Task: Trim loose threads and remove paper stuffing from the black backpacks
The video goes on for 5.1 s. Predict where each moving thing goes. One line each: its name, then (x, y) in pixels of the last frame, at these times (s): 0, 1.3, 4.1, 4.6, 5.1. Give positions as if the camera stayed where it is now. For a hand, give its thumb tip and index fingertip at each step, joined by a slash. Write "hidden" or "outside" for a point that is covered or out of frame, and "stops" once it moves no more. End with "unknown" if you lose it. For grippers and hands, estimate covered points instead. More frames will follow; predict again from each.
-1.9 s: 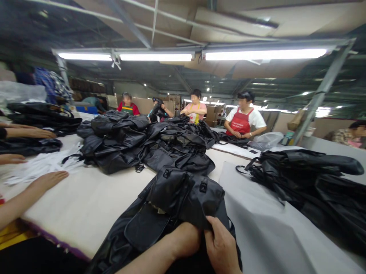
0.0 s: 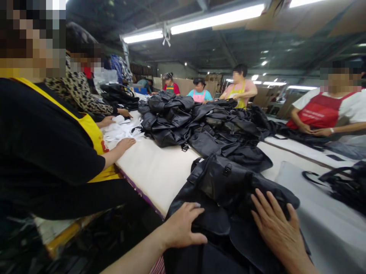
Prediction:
black backpack: (229, 217) (232, 204) (235, 188) (235, 199) (232, 198)
left hand: (205, 238)/(205, 207) (192, 188)/(202, 183) (222, 173)/(218, 176) (225, 168)/(218, 174) (219, 184)/(216, 184)
right hand: (255, 211)/(251, 194) (222, 203)/(216, 198) unknown

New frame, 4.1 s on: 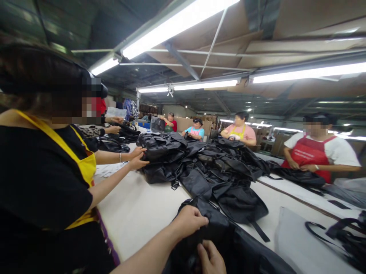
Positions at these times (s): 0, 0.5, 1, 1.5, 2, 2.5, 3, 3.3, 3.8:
black backpack: (220, 245) (220, 263) (217, 260) (213, 267) (216, 267) (217, 269) (217, 268) (215, 268) (216, 264)
left hand: (206, 221)/(202, 226) (209, 216)/(202, 222) (201, 238)/(199, 237) (201, 231)/(199, 238) (202, 221)/(204, 232) (205, 224)/(201, 231) (202, 226)/(200, 231) (199, 225)/(200, 231) (201, 229)/(202, 235)

